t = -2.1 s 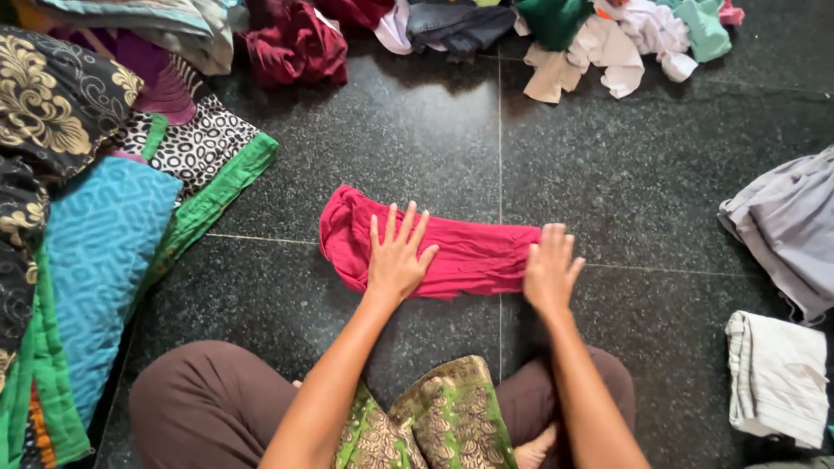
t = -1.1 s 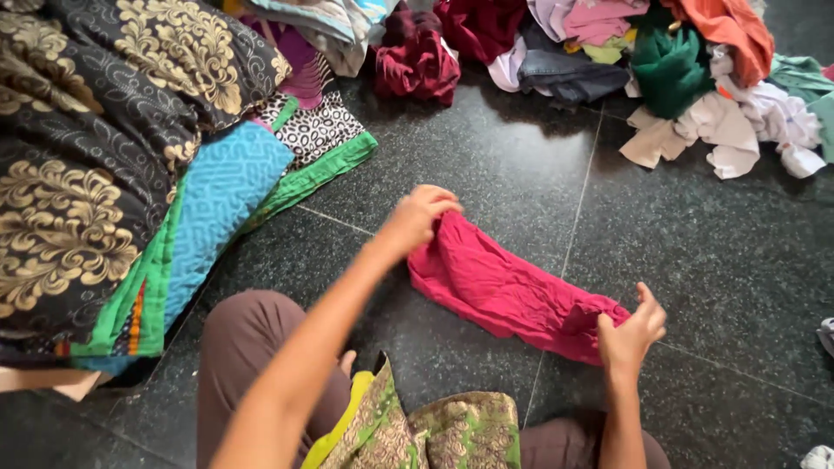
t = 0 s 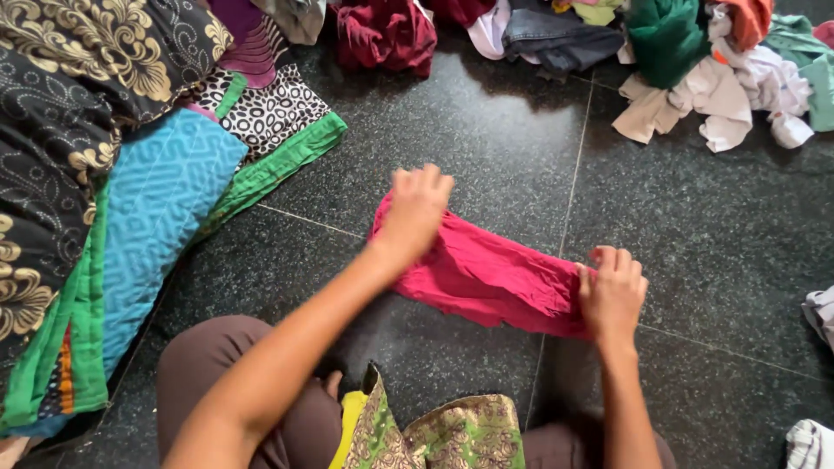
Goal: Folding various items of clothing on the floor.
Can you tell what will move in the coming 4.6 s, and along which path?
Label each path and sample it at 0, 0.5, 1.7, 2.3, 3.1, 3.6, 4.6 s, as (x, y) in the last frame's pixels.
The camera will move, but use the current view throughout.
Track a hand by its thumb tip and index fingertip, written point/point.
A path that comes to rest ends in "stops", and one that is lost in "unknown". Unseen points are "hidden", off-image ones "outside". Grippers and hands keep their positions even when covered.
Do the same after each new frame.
magenta collared shirt: (480, 274) (481, 274) (445, 257) (455, 260) (491, 266) (492, 262) (538, 282)
left hand: (438, 199)/(445, 189) (470, 266)/(465, 223) (423, 247)/(485, 246) (451, 241)/(477, 253) (493, 362)/(517, 286) (456, 266)/(480, 264) (524, 261)/(498, 225)
right hand: (579, 265)/(588, 260) (562, 284)/(578, 256) (513, 279)/(558, 250) (497, 279)/(543, 268) (551, 288)/(536, 279) (498, 268)/(494, 259) (571, 307)/(581, 293)

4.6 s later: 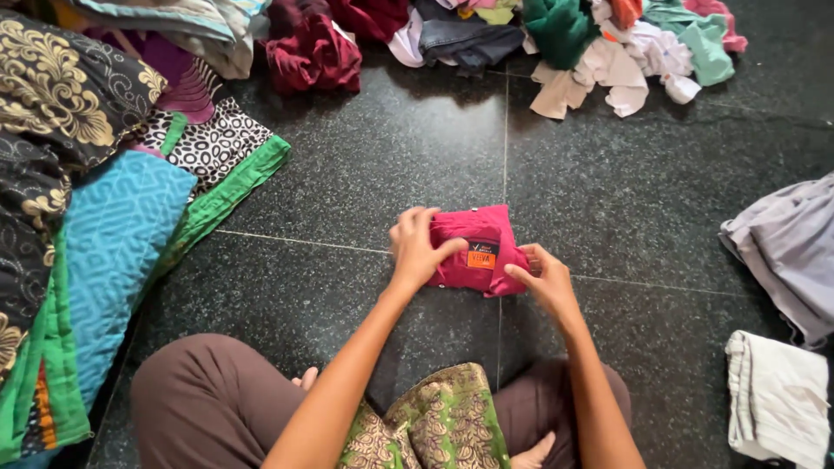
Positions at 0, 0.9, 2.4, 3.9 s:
left hand: (456, 233)/(427, 206) (474, 229)/(467, 211) (481, 265)/(483, 240) (444, 264)/(452, 233)
right hand: (509, 266)/(516, 253) (516, 221)/(479, 228) (473, 251)/(468, 239) (515, 224)/(540, 212)

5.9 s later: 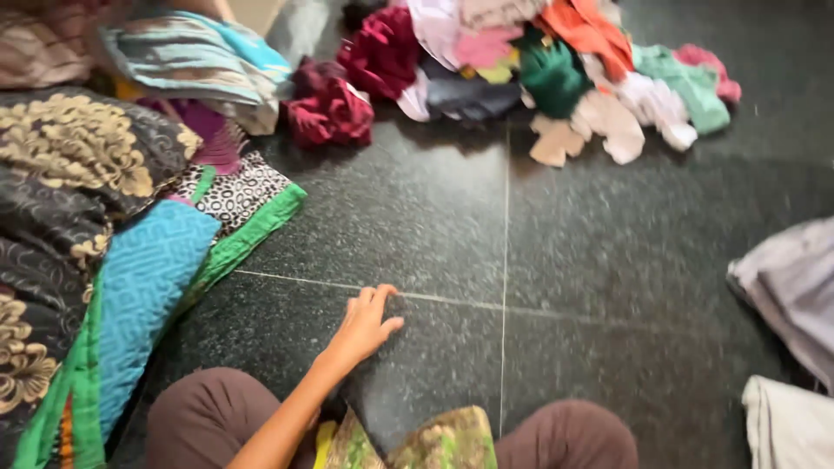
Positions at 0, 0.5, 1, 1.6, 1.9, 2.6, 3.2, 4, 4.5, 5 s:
white top with colorful embroidery: (609, 124) (609, 124) (586, 115) (435, 260) (437, 270) (418, 334) (415, 327) (474, 265) (531, 301) (467, 323)
left hand: (398, 324)/(388, 287) (358, 352)/(378, 291) (351, 317)/(369, 286) (387, 366)/(378, 285) (380, 296)/(376, 271) (412, 340)/(429, 294) (435, 317)/(442, 287) (389, 265)/(393, 247) (349, 301)/(354, 262) (373, 176)/(361, 160)

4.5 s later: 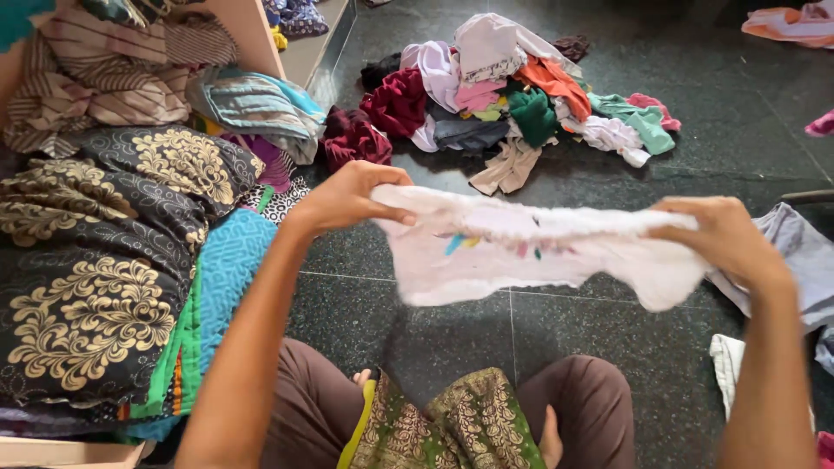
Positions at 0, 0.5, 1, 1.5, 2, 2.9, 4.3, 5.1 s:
white top with colorful embroidery: (528, 250) (484, 285) (463, 242) (454, 279) (454, 282) (481, 244) (548, 106) (448, 259)
left hand: (409, 222)/(410, 204) (413, 172)/(404, 164) (435, 338)/(427, 291) (398, 356)/(390, 333) (371, 228)/(336, 220) (513, 187)/(497, 183) (464, 92)/(465, 77) (442, 230)/(435, 231)
right hand: (653, 231)/(656, 214) (579, 179)/(589, 166) (503, 319)/(499, 287) (532, 341)/(518, 330) (570, 246)/(594, 253) (523, 202)/(520, 192) (614, 135)/(623, 108) (530, 334)/(511, 322)

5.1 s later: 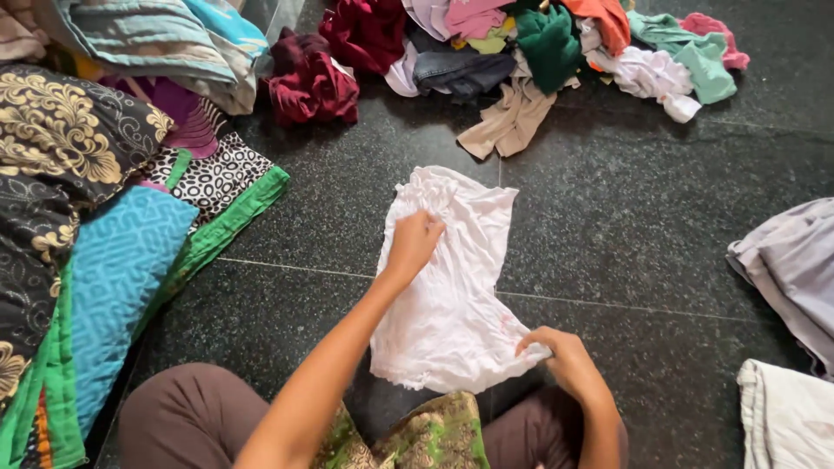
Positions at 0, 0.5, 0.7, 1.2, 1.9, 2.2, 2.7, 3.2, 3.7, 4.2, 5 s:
white top with colorful embroidery: (447, 287) (466, 268) (481, 266) (467, 278) (441, 293) (445, 302) (450, 264) (459, 255) (466, 265) (518, 277) (738, 308)
left hand: (441, 226)/(432, 225) (460, 148)/(453, 150) (511, 149)/(503, 149) (461, 368)/(463, 322) (421, 365)/(398, 330) (421, 420)/(419, 370) (442, 221)/(436, 218) (484, 277)/(487, 242) (442, 252)/(411, 237) (495, 265)/(487, 235) (678, 294)/(675, 241)
right hand: (547, 364)/(524, 349) (547, 366)/(526, 359) (549, 363)/(527, 356) (550, 363)/(532, 353) (470, 353)/(435, 326) (477, 345)/(437, 320) (483, 309)/(472, 277) (482, 287)/(487, 281) (481, 283)/(512, 267) (524, 290)/(532, 265) (738, 330)/(794, 304)

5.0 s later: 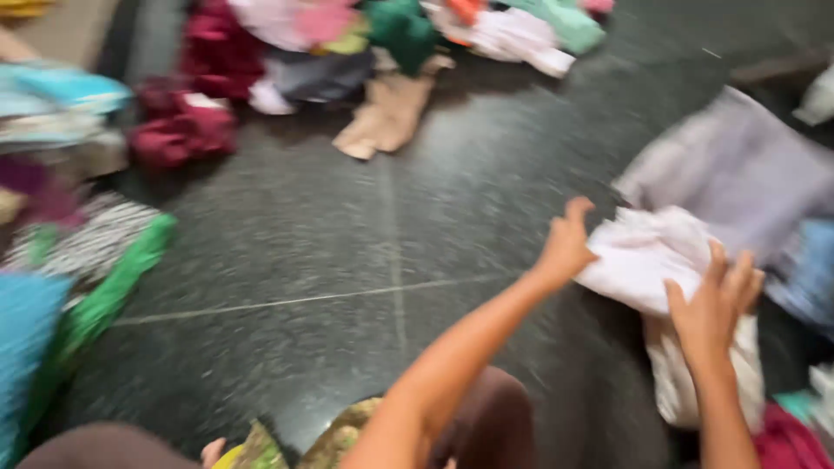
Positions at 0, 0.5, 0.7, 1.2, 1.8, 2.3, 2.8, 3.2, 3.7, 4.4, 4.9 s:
white top with colorful embroidery: (652, 258) (692, 268) (685, 262) (689, 274) stops
beige printed child's garment: (387, 111) (387, 111) (421, 97) (433, 165) (395, 264) (377, 256) (384, 277) (360, 288) (333, 269) (116, 401) (88, 322)
left hand: (602, 252)/(587, 200) (459, 165)/(464, 141) (439, 125)/(428, 100) (431, 214)/(416, 199) (437, 244)/(423, 232) (409, 243)/(404, 239) (416, 256)/(413, 259) (405, 255)/(400, 218) (292, 147)/(294, 134) (125, 197)/(134, 159) outside
right hand: (665, 277)/(713, 241) (618, 280)/(659, 264) (618, 277)/(658, 264) (620, 282)/(663, 257) (446, 268)/(451, 255) (447, 273)/(439, 268) (436, 279)/(435, 283) (412, 281)/(424, 276) (438, 171)/(443, 164) (335, 318)/(329, 275) (372, 271)/(407, 196)

